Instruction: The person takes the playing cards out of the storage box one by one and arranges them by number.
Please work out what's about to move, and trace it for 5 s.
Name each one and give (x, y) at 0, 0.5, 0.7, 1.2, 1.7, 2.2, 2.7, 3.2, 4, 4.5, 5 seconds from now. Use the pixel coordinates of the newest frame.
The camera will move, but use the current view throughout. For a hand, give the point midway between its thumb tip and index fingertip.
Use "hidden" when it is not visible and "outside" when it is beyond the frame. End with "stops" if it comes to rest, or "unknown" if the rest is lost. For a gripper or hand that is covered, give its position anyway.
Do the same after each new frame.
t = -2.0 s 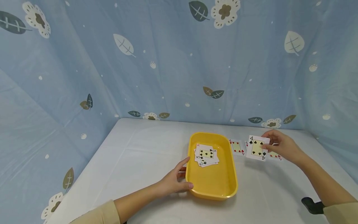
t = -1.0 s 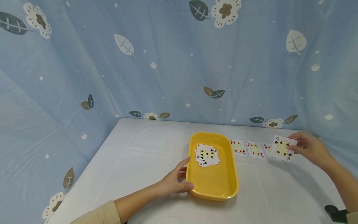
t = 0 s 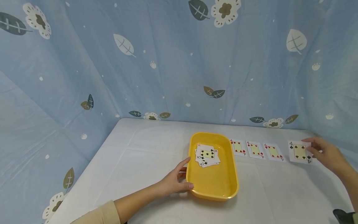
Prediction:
four of spades card: (300, 152) (297, 152) (297, 151) (295, 151) (293, 153) stops
right hand: (306, 147) (304, 148) (303, 147) (303, 148) (300, 150) (302, 151) (295, 150) (287, 146) (276, 140) (267, 140) (257, 141)

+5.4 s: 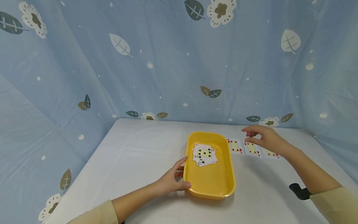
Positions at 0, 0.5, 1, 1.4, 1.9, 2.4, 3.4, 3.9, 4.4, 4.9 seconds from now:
right hand: (244, 137) (234, 137) (223, 138) (216, 140) (208, 146) (202, 152) (201, 157) (203, 158) (202, 155) (199, 148)

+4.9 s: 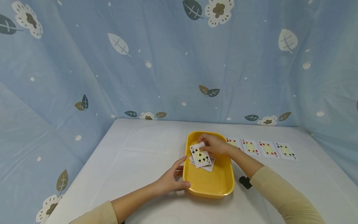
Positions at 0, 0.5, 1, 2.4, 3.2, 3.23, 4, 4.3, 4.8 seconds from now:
five of clubs card: (200, 155) (200, 156) (202, 155) (240, 153) (247, 159) (246, 160) (241, 166) stops
right hand: (198, 148) (198, 150) (202, 148) (244, 147) (250, 153) (249, 153) (242, 160) stops

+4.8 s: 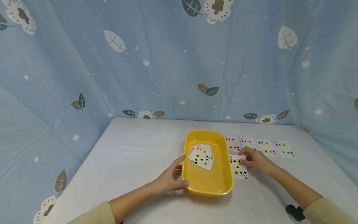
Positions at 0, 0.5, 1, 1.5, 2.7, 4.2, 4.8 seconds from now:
right hand: (240, 161) (239, 161) (240, 159) (238, 152) (212, 149) (196, 159) (197, 159)

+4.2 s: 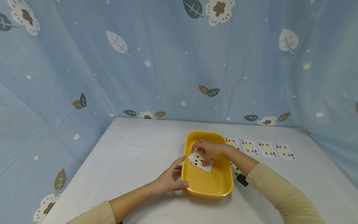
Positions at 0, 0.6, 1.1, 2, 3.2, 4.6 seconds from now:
five of spades card: (201, 161) (201, 161) (201, 163) (202, 156) (229, 150) (268, 161)
right hand: (196, 160) (197, 160) (197, 158) (203, 150) (235, 145) (276, 157)

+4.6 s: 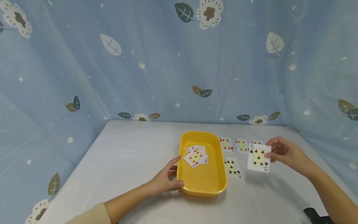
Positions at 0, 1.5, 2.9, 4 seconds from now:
five of spades card: (259, 157) (253, 168) stops
right hand: (266, 153) (257, 163) (253, 164) (236, 147)

